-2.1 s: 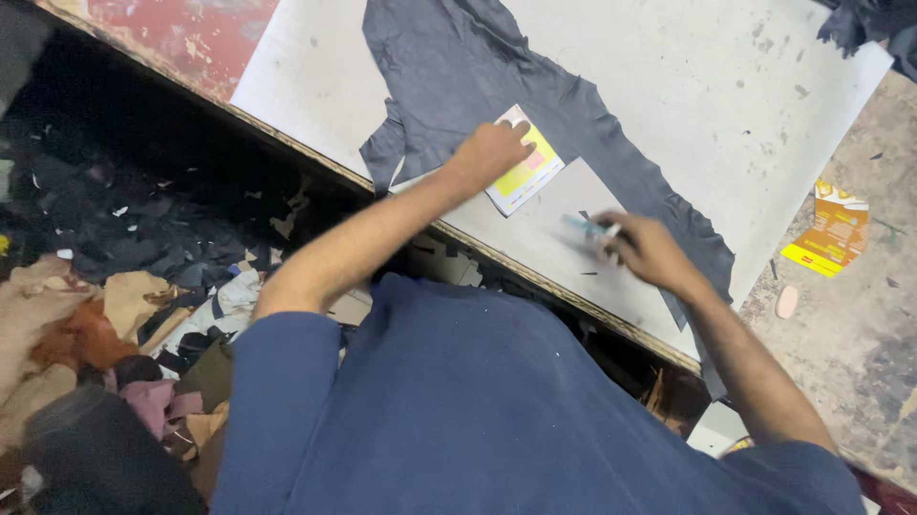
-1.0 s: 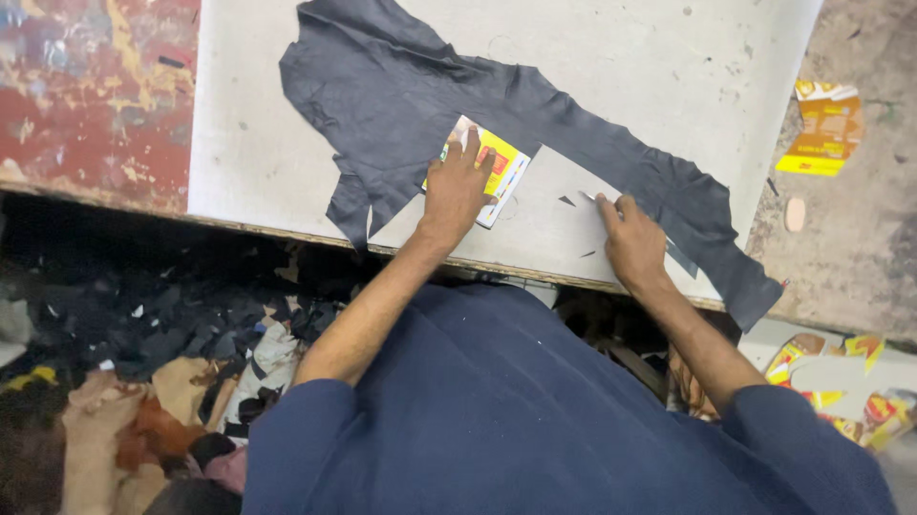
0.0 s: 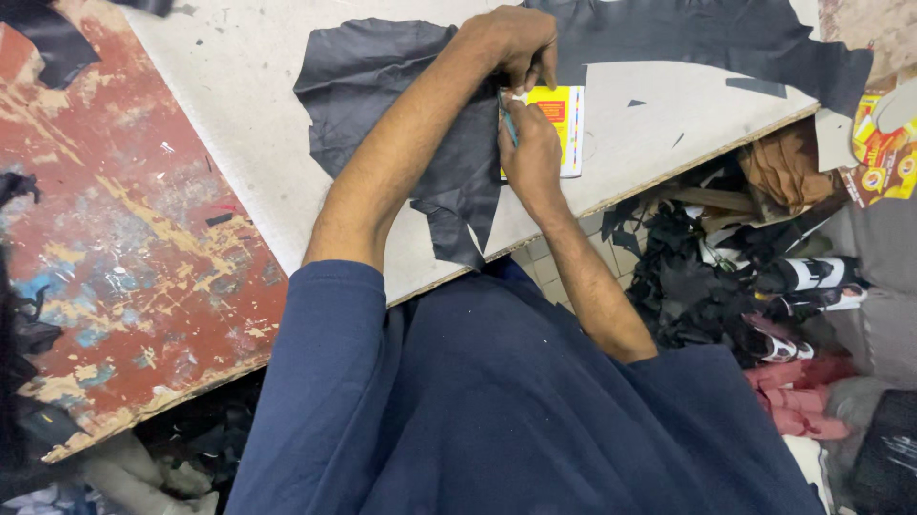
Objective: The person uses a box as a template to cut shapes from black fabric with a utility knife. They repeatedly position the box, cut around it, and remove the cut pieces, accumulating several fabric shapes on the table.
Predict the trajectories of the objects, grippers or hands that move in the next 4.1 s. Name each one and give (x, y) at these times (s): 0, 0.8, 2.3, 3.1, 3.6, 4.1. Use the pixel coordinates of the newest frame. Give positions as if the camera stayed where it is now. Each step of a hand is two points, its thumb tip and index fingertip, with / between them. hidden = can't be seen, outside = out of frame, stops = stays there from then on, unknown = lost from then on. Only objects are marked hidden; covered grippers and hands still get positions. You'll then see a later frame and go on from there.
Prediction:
yellow rectangular cardboard template: (546, 130) (548, 123) (456, 144) stops
teal utility knife: (510, 126) (612, 137) (498, 192) (511, 212) (517, 217) (521, 209)
left hand: (511, 95)/(550, 86) (535, 144)/(546, 73) (435, 114)/(441, 75) (418, 194)/(417, 175) (418, 194)/(414, 172) (424, 194)/(410, 162)
right hand: (502, 128)/(506, 105) (600, 146)/(611, 134) (490, 198)/(489, 174) (506, 206)/(498, 184) stops

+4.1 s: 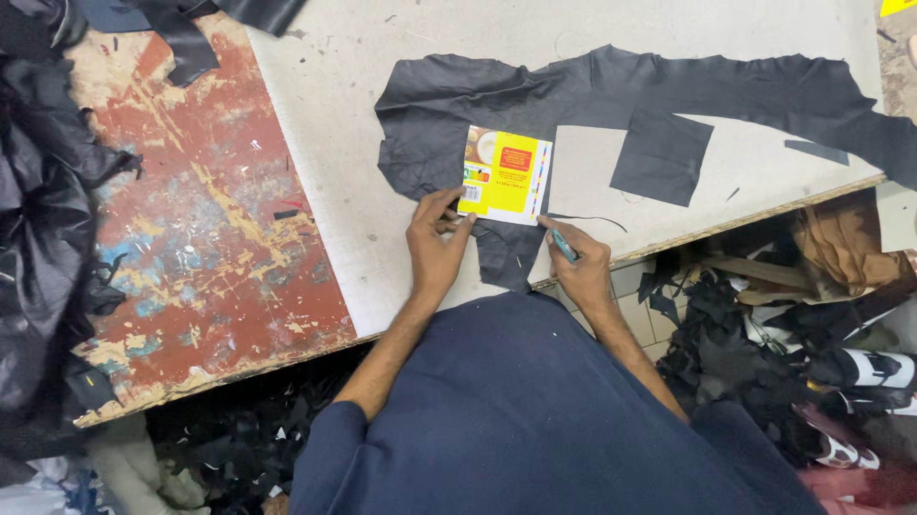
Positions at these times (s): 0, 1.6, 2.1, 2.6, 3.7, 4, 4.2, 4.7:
yellow rectangular cardboard template: (504, 175) (658, 46) stops
teal utility knife: (563, 245) hidden hidden hidden (532, 175) (537, 177) (544, 180) (517, 210)
orange angular cardboard template: (900, 6) hidden hidden hidden (492, 156) (499, 155) stops
left hand: (470, 217)/(461, 185) (550, 242)/(547, 211) (547, 238)/(547, 229) (591, 242)/(575, 218) (463, 151)/(460, 123) (484, 178)/(474, 135) (493, 197)/(483, 141) (473, 176)/(486, 145)

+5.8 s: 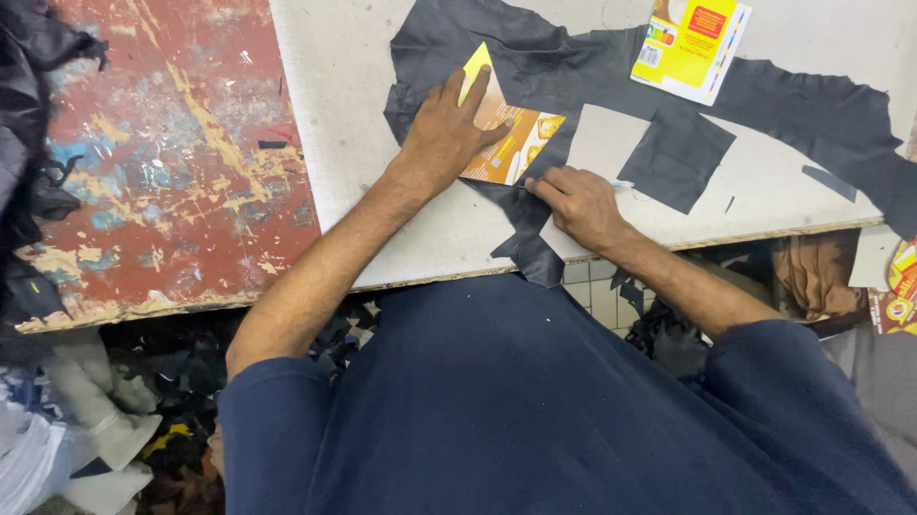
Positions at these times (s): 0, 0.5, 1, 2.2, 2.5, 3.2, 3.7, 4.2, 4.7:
teal utility knife: (590, 187) (587, 94) hidden (517, 81) (500, 59) (597, 124) (651, 127) (497, 30) outside
orange angular cardboard template: (502, 132) (496, 129) (510, 125) (500, 120) (491, 125) (500, 120) (515, 116) (520, 123) (518, 105)
long black leather strip: (612, 72) (612, 72) (612, 72) (612, 72) (612, 72) (612, 72) (610, 68) (604, 54) (595, 61)
left hand: (477, 135)/(507, 125) (488, 149)/(522, 133) (488, 144)/(524, 131) (471, 121)/(488, 80) (461, 157)/(480, 72) (459, 156)/(480, 65) (478, 121)/(483, 92) (487, 153)/(485, 108) (477, 128)/(476, 108)
right hand: (540, 192)/(536, 189) (559, 156)/(540, 150) (607, 116)/(592, 107) (521, 93)/(522, 71) (499, 64)/(499, 47) (541, 112)/(533, 105) (631, 130)/(625, 121) (472, 99)/(452, 94) outside

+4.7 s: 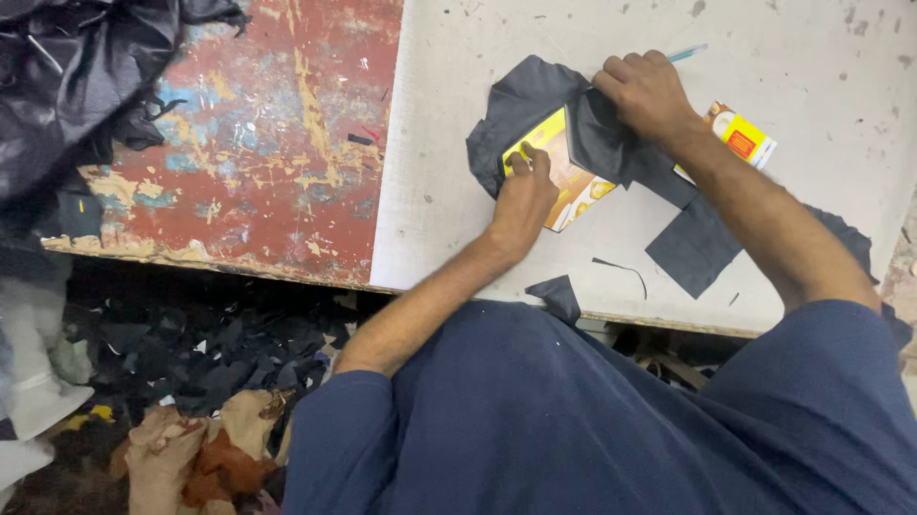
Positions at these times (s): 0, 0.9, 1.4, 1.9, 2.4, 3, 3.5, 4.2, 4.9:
teal utility knife: (673, 59) (527, 254) (548, 206) (549, 188) (741, 219) outside outside outside outside
orange angular cardboard template: (560, 173) (551, 180) (538, 173) (518, 181) (695, 204) outside stops
long black leather strip: (638, 154) (656, 163) (656, 165) (639, 165) (612, 153) (647, 186) (647, 186) (667, 193) (749, 251)
square black leather piece: (695, 246) (695, 246) (695, 246) (695, 246) (695, 246) (697, 258) outside outside outside
angular black leather piece: hidden hidden hidden hidden (662, 209) outside stops
left hand: (524, 182)/(527, 165) (511, 145)/(558, 137) (553, 112)/(558, 59) (579, 68)/(569, 53) (583, 89)/(585, 50) (692, 257)/(684, 252) outside (654, 173)/(658, 128) (686, 211)/(671, 218)
right hand: (616, 96)/(605, 84) (527, 247)/(527, 234) (526, 228)/(570, 173) (535, 210)/(558, 185) (736, 234)/(747, 217) outside outside outside (906, 332)/(890, 328)

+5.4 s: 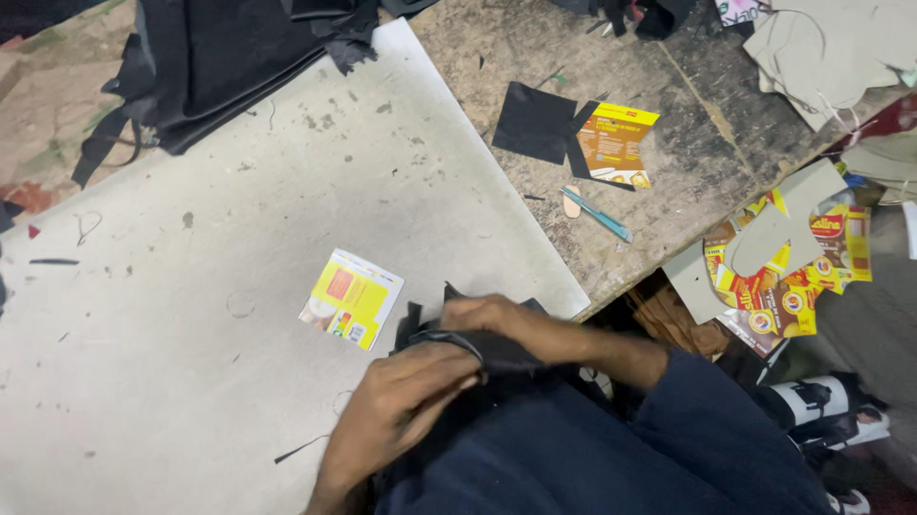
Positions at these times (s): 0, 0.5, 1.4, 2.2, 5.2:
yellow rectangular cardboard template: (351, 299) (349, 296) (360, 293) (356, 305) (520, 122)
long black leather strip: (480, 343) outside outside hidden hidden
left hand: (463, 390)/(466, 366) (397, 316)/(376, 284) (369, 300)/(315, 278) (366, 307)/(312, 292) (158, 229)/(162, 206)
right hand: (464, 365)/(448, 344) outside (566, 294)/(555, 280) (542, 285)/(528, 266) unknown

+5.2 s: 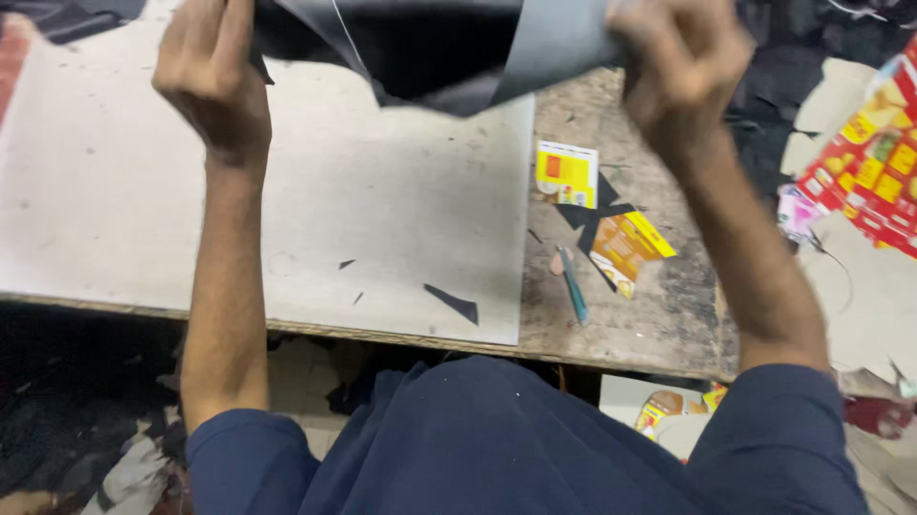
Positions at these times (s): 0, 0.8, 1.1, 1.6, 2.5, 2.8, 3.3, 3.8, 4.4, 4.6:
wide black leather sheet: (430, 50) (327, 198) (372, 218) (359, 231) (363, 238) (354, 236) (339, 249) (317, 265) (319, 256) (319, 247)
left hand: (243, 20)/(258, 10) (224, 241)/(194, 233) (223, 247)/(200, 245) (202, 249)/(190, 249) (203, 251)/(194, 244) (181, 252)/(172, 248) (156, 275)/(141, 271) (137, 278)/(112, 266) (264, 156)/(252, 152) (244, 143)/(234, 135)

